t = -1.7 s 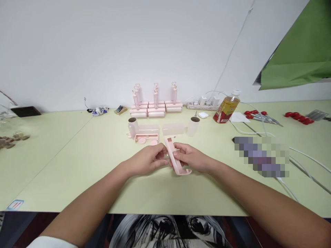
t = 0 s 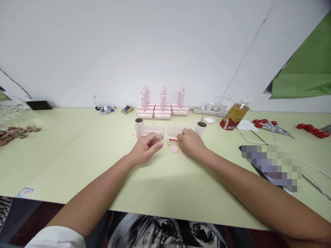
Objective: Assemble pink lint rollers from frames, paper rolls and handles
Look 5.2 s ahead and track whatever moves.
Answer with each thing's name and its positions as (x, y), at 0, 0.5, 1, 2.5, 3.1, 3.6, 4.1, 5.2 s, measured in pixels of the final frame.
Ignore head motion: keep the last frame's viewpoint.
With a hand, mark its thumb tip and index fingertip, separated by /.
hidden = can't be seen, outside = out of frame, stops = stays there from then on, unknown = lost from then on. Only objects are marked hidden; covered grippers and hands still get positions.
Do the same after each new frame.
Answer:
clear pink handle: (159, 138) (161, 138) (161, 138) (158, 135) (158, 136) (164, 142) (165, 142) (182, 160)
pink round end cap: (184, 152) hidden hidden hidden (184, 148) hidden hidden (185, 144)
left hand: (161, 143)/(155, 146) (164, 145)/(157, 146) (164, 145)/(157, 146) (161, 140)/(156, 143) (161, 141)/(156, 144) (166, 147)/(160, 150) (166, 148)/(158, 150) (173, 162)/(164, 163)
right hand: (181, 140)/(181, 143) (182, 157)/(184, 160) (180, 137)/(176, 136) (174, 140)/(173, 130) (188, 140)/(185, 141) (181, 149)/(181, 148) (176, 153)/(177, 153) (177, 161)/(171, 158)

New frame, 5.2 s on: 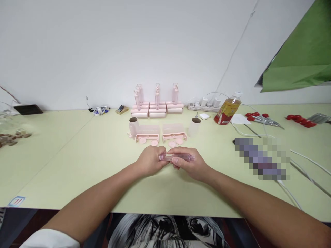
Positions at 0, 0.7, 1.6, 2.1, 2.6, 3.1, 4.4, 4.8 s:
clear pink handle: (177, 157) (208, 129) (196, 127) stops
small pink hanging loop cap: hidden (157, 149) (170, 151) (176, 147) (193, 137) stops
left hand: (169, 160)/(160, 162) (158, 152)/(158, 150) (171, 157)/(173, 148) (173, 158)/(180, 154) (169, 156)/(174, 152) (168, 162)/(169, 160) stops
right hand: (172, 159)/(166, 156) (198, 132)/(201, 136) (176, 146)/(174, 156) (175, 153)/(174, 152) (193, 138)/(194, 139) (193, 137)/(196, 136) (179, 162)/(176, 158) (179, 162)/(174, 158)

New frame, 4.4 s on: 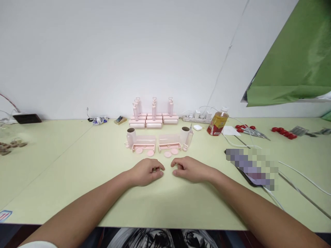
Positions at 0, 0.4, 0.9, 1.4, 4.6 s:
white paper roll: (184, 135) (184, 135) (184, 135) (184, 135) (152, 155)
left hand: (163, 173)/(164, 172) (162, 172)/(164, 171) (162, 173)/(165, 169) (161, 180)/(165, 174) (157, 158)/(154, 154)
right hand: (174, 172)/(172, 169) (174, 172)/(170, 168) (174, 173)/(170, 168) (174, 162)/(172, 162) (151, 189)/(148, 186)

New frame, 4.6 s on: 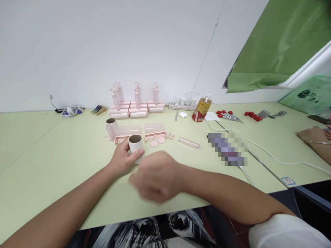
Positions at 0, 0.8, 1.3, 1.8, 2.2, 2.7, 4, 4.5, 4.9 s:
white paper roll: (136, 147) (142, 150) (146, 154) stops
pink round end cap: (154, 143) (155, 138) (153, 144) (150, 147) (148, 146) (148, 147) (147, 145) (146, 146) (147, 148)
left hand: (143, 149)/(139, 146) (149, 154)/(146, 149) (152, 162)/(151, 154) (153, 161)/(151, 154) (152, 160)/(150, 153) (152, 163)/(152, 152) (151, 159)/(149, 152) (150, 159)/(148, 153) (151, 159)/(146, 155)
right hand: (136, 183)/(133, 180) (157, 140)/(159, 145) (155, 148)/(154, 146) (153, 152)/(154, 150) (152, 152)/(152, 150) (150, 153)/(152, 151) (149, 160)/(148, 142) (150, 160)/(148, 139) (153, 154)/(149, 141)

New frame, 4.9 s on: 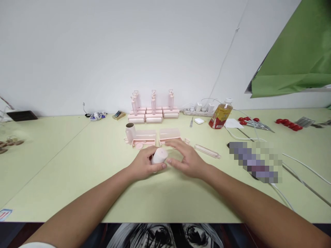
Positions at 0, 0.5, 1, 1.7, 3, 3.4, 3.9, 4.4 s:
white paper roll: (159, 157) (158, 147) (162, 149) (161, 147) (158, 157) (156, 154) (157, 155) (154, 147)
pink roller frame: (170, 140) (170, 140) (170, 140) (170, 140) (170, 140) (170, 140) (171, 149) (164, 146)
pink round end cap: (162, 152) (144, 151) (148, 153) (149, 152) hidden hidden hidden hidden
pink round end cap: hidden hidden hidden (174, 140) (162, 147) hidden hidden hidden
left hand: (167, 164)/(161, 159) (158, 156)/(150, 146) (162, 157)/(155, 148) (162, 157)/(160, 144) (163, 168)/(164, 143) (161, 163)/(159, 141) (162, 163)/(159, 142) (161, 155)/(151, 133)
right hand: (168, 158)/(165, 145) (176, 154)/(177, 155) (176, 154)/(173, 152) (175, 143)/(179, 147) (169, 155)/(165, 148) (182, 142)/(180, 143) (179, 148)/(181, 149) (167, 151)/(169, 155)

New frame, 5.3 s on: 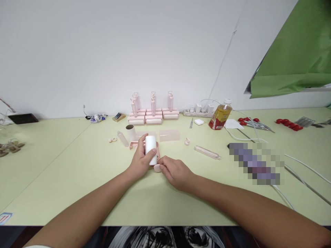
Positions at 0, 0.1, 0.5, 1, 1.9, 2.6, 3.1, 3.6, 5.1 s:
white paper roll: (151, 149) (151, 150) (152, 151) (153, 152) (155, 153) (156, 151) (157, 152) (159, 155) (150, 157)
pink roller frame: (158, 154) (158, 154) (166, 145) (161, 146) (161, 151) (162, 150) (163, 152) (165, 154) (157, 156)
clear pink handle: (207, 152) (207, 152) (207, 152) (207, 152) (207, 152) (207, 152) (207, 152) (207, 152) (176, 147)
clear pink handle: (123, 138) (114, 147) stops
left hand: (156, 148)/(150, 135) (156, 148)/(149, 135) (156, 149)/(150, 136) (156, 153)/(151, 135) (156, 148)/(154, 142) (157, 147)/(154, 139) (157, 147)/(153, 139) (160, 149)/(156, 140) (158, 153)/(155, 143)
right hand: (161, 166)/(160, 168) (162, 165)/(161, 167) (163, 161)/(165, 163) (165, 164)/(161, 169) (157, 168)/(165, 172) (157, 165)/(165, 174) (164, 161)/(166, 148) (164, 153)/(161, 143) (182, 144)/(185, 141)

